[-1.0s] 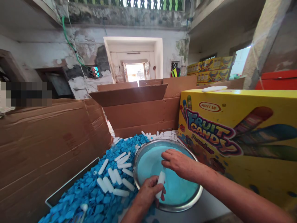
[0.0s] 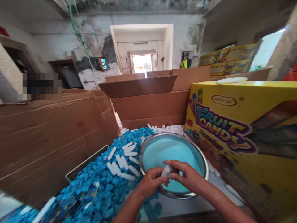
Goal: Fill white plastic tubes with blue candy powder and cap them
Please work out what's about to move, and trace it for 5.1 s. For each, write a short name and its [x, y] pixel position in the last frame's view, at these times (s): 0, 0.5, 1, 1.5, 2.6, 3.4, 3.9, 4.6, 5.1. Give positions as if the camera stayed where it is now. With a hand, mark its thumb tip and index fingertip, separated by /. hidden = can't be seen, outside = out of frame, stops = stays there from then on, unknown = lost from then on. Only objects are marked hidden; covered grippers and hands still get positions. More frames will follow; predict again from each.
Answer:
white plastic tube: [165, 173] [122, 210] [102, 214] [113, 208] [93, 208] [109, 212] [100, 216] [99, 216] [120, 211]
small plastic scoop: [173, 167] [175, 177] stops
left hand: [168, 178]/[171, 180] [126, 216]/[128, 206] [108, 217]/[109, 212] [118, 213]/[121, 207] [100, 208]/[100, 204] [114, 216]/[117, 211] [107, 219]/[108, 214] [105, 220]/[107, 215] [125, 217]/[127, 206]
right hand: [170, 174]/[164, 166] [139, 203]/[136, 201] [121, 199]/[119, 197] [130, 193]/[132, 197] [128, 200]/[124, 203] [128, 206]/[130, 198] [123, 192]/[120, 193] [121, 192]/[118, 193] [132, 207]/[124, 203]

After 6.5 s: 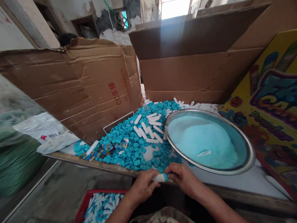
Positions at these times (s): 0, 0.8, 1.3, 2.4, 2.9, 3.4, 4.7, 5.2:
white plastic tube: [159, 178] [166, 186] [156, 185] [158, 171] [156, 172] [161, 179] hidden hidden
blue plastic cap: [166, 177] [170, 185] [162, 181] [161, 164] [158, 165] [169, 177] hidden hidden
left hand: [158, 183]/[162, 181] [171, 195]/[171, 190] [162, 193]/[161, 190] [166, 177]/[165, 175] [166, 177]/[164, 176] [165, 188]/[165, 187] [119, 173]/[121, 163] [150, 143]/[154, 142]
right hand: [170, 176]/[164, 177] [171, 184]/[175, 191] [169, 181]/[166, 186] [170, 175]/[164, 170] [167, 174]/[163, 171] [172, 175]/[171, 178] unknown

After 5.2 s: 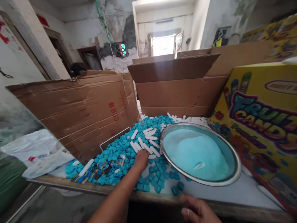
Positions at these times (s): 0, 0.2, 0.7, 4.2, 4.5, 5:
small plastic scoop: [200, 166] [200, 166] [200, 166] [193, 158] [196, 157] [197, 156]
white plastic tube: [152, 157] [150, 159] [165, 184] hidden [178, 158] [189, 160]
left hand: [147, 159]/[151, 157] [145, 161]/[148, 159] [167, 190]/[168, 181] unknown
right hand: [182, 211]/[178, 204] [175, 199]/[171, 196] [167, 185]/[163, 183] [203, 162]/[197, 160] [207, 161]/[200, 158] [208, 156]/[199, 155]

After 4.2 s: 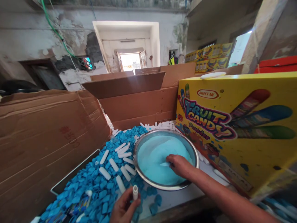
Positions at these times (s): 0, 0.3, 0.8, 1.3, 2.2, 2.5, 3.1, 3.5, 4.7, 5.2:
small plastic scoop: [165, 164] [167, 163] [167, 162] [163, 155] [162, 156] [163, 156] [169, 172] stops
white plastic tube: hidden [148, 172] [158, 170] [159, 164] [159, 165] [159, 165] [146, 169] [121, 198] [116, 211] [114, 212]
right hand: [172, 166]/[167, 166] [175, 164]/[169, 163] [173, 160]/[166, 162] [169, 151]/[165, 156] [165, 152]/[164, 156] [165, 153]/[163, 157] [171, 172]/[167, 170] [160, 207]/[155, 211] [136, 188]/[136, 187] [130, 191]/[130, 192]

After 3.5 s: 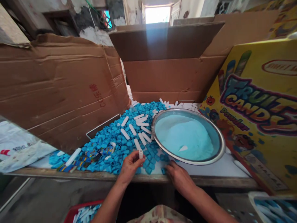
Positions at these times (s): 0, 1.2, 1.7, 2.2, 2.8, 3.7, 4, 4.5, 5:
white plastic tube: [141, 155] [136, 162] [134, 162] [136, 162] [131, 164] [123, 170] [122, 167] [124, 163] [122, 165]
left hand: [145, 158]/[143, 153] [140, 166]/[140, 162] [139, 166]/[138, 161] [140, 167]/[139, 161] [136, 168]/[135, 163] [129, 172]/[128, 167] [127, 169]/[126, 166] [129, 166]/[127, 163] [128, 167]/[126, 163]
right hand: [171, 171]/[166, 172] [150, 152]/[151, 151] [145, 152]/[145, 153] [148, 156]/[144, 153] [141, 155]/[139, 154] [125, 160]/[118, 155] [144, 154]/[138, 155] [145, 150]/[139, 152] [145, 150]/[140, 152]

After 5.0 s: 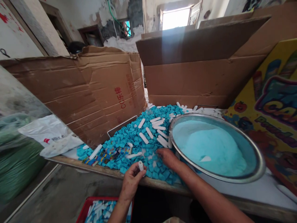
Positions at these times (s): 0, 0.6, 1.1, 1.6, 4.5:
white plastic tube: [141, 166] [145, 166] [141, 166] [139, 168] [164, 176]
left hand: [147, 170]/[144, 165] [151, 170]/[148, 165] [147, 169]/[144, 165] [145, 172]/[143, 168] [172, 186]/[165, 176]
right hand: [162, 155]/[157, 156] [160, 158]/[156, 156] [159, 162]/[158, 163] [154, 162]/[153, 159] outside

